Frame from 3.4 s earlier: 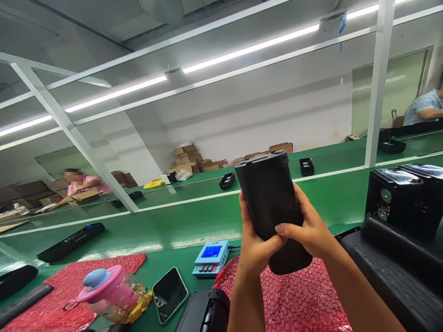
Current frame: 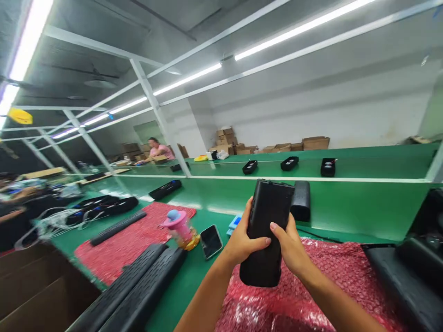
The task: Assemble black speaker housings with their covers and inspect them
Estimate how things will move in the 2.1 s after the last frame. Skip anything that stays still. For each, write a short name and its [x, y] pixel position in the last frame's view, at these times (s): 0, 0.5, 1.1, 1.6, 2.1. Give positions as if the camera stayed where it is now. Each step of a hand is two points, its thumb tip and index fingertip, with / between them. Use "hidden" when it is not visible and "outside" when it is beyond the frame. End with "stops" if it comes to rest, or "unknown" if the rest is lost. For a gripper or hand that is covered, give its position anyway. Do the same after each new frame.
black speaker housing: [267, 232] [300, 215] [299, 218] [307, 212] [302, 210]
left hand: [269, 240]/[250, 202] [307, 219]/[280, 186] [303, 223]/[283, 187] [309, 232]/[287, 190] [305, 226]/[291, 190]

